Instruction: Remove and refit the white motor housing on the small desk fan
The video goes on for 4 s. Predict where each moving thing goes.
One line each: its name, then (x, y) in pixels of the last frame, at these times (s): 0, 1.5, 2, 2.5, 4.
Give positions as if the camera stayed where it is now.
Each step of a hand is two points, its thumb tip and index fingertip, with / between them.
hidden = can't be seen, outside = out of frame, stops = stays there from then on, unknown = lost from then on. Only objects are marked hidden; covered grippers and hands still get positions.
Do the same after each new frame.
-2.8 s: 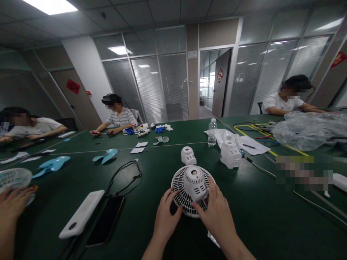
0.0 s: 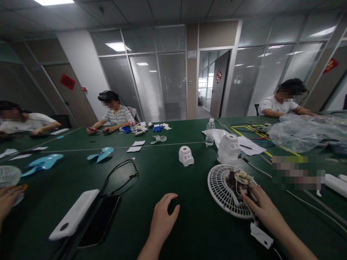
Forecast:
small white desk fan with grille and motor: (232, 190) (184, 189) (184, 194) (184, 194) (251, 189)
white vented motor housing: (186, 155) (199, 153) (186, 180) (185, 179) (266, 179)
left hand: (177, 205)/(177, 195) (176, 203)/(172, 186) (174, 203)/(173, 187) (174, 202)/(173, 188) (173, 202)/(173, 191)
right hand: (240, 194)/(241, 184) (204, 163)/(210, 154) (191, 202)/(196, 177) (188, 193)/(195, 174) (260, 189)/(285, 176)

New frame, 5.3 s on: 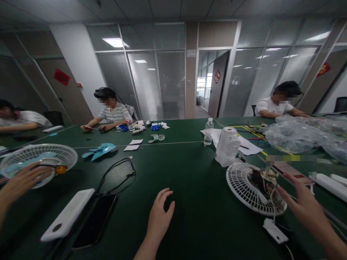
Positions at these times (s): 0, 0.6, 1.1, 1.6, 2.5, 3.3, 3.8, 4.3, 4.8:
small white desk fan with grille and motor: (255, 189) (224, 189) (184, 197) (183, 196) (183, 195) (183, 196) (184, 196) (183, 198) (186, 201)
white vented motor housing: (229, 139) (229, 139) (229, 139) (228, 138) (186, 139) (180, 139) (179, 139) (180, 157) (189, 183)
left hand: (171, 201)/(173, 192) (173, 201)/(174, 192) (166, 197)/(167, 187) (165, 197)/(166, 187) (165, 196)/(166, 186) (166, 196)/(167, 186) (165, 197)/(166, 187) (165, 198)/(166, 187) (169, 202)/(171, 192)
right hand: (276, 188)/(280, 175) (235, 201)/(235, 186) (208, 193)/(204, 181) (220, 153)/(236, 148) (184, 159)/(191, 152) (179, 140)/(185, 128) (178, 143)/(183, 129) (181, 164)/(189, 143) (188, 194)/(195, 172)

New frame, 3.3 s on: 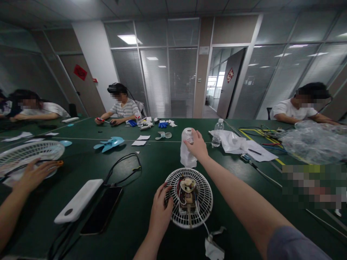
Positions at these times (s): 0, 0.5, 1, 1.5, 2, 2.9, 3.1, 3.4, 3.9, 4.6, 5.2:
small white desk fan with grille and motor: (188, 197) (188, 198) (187, 200) (191, 205) (191, 204) (193, 204) (193, 203) (193, 204) (206, 202) (283, 209) (293, 215)
white vented motor housing: (189, 139) (187, 139) (190, 158) (196, 186) (200, 190) (201, 195) (204, 194) (202, 194) (219, 192) (306, 200) (241, 159)
left hand: (170, 196)/(172, 186) (170, 197)/(171, 186) (170, 198)/(172, 187) (173, 202)/(177, 192) (173, 201)/(176, 192) (173, 201)/(176, 194) (174, 201)/(177, 196) (174, 201)/(177, 196) (175, 201)/(178, 199) stops
right hand: (187, 140)/(195, 128) (186, 143)/(192, 129) (190, 165)/(200, 144) (195, 198)/(204, 175) (196, 203)/(207, 182) (205, 214)/(206, 187) (211, 213)/(210, 183) (204, 211)/(209, 183) (223, 208)/(235, 183) (311, 211)/(325, 199) (243, 165)/(251, 159)

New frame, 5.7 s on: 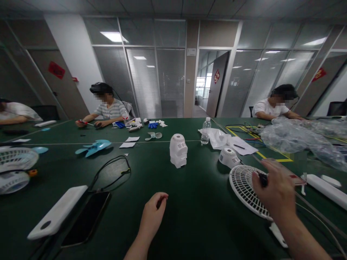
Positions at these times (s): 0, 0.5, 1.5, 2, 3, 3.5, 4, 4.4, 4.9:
small white desk fan with grille and motor: (252, 191) (222, 190) (183, 190) (182, 192) (180, 194) (195, 193) (262, 192) (272, 193) (272, 193)
white vented motor housing: (178, 146) (178, 146) (177, 141) (190, 168) (188, 183) (205, 182) (279, 183) (275, 159) (230, 151)
left hand: (165, 198)/(168, 195) (165, 200)/(170, 197) (173, 209)/(171, 186) (173, 208)/(171, 187) (173, 208)/(172, 187) (168, 201)/(167, 186) (169, 201)/(169, 190) stops

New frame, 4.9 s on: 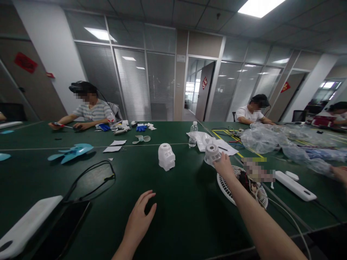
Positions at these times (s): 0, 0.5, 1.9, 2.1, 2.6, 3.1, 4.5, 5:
small white desk fan with grille and motor: (245, 188) (233, 187) (166, 189) (166, 189) (163, 193) (164, 193) hidden (242, 191)
white vented motor housing: (166, 155) (166, 155) (165, 151) (172, 144) (175, 182) (171, 181) hidden (224, 145)
left hand: (154, 202)/(155, 193) (152, 205)/(155, 194) (159, 208)/(156, 187) (158, 208)/(155, 188) (156, 208)/(156, 191) (155, 206)/(155, 192) (147, 202)/(150, 194) (148, 202)/(151, 194)
right hand: (215, 159)/(220, 150) (243, 192)/(248, 185) (166, 153)/(170, 149) (172, 150)/(178, 145) (177, 198)/(184, 178) (174, 194)/(181, 173) unknown

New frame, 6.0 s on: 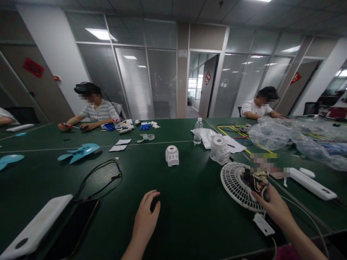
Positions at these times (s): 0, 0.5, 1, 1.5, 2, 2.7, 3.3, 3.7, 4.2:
small white desk fan with grille and motor: (245, 186) (185, 193) (171, 192) (169, 192) (171, 192) (169, 196) (165, 196) (167, 197) (227, 190)
white vented motor housing: (172, 155) (172, 155) (172, 154) (178, 150) (190, 162) (174, 183) (176, 182) (178, 182) (239, 179)
left hand: (157, 200)/(160, 193) (164, 204)/(161, 188) (164, 204)/(159, 185) (163, 204)/(159, 185) (162, 201)/(159, 187) (159, 202)/(157, 188) (158, 202)/(158, 188) (156, 201)/(156, 189) (158, 202)/(159, 193)
right hand: (253, 189)/(258, 184) (190, 197)/(194, 179) (172, 156)/(180, 148) (180, 154)/(187, 146) (192, 176)/(204, 157) (179, 202)/(182, 183) (181, 196)/(185, 175) (182, 201)/(189, 177) (240, 194)/(251, 177)

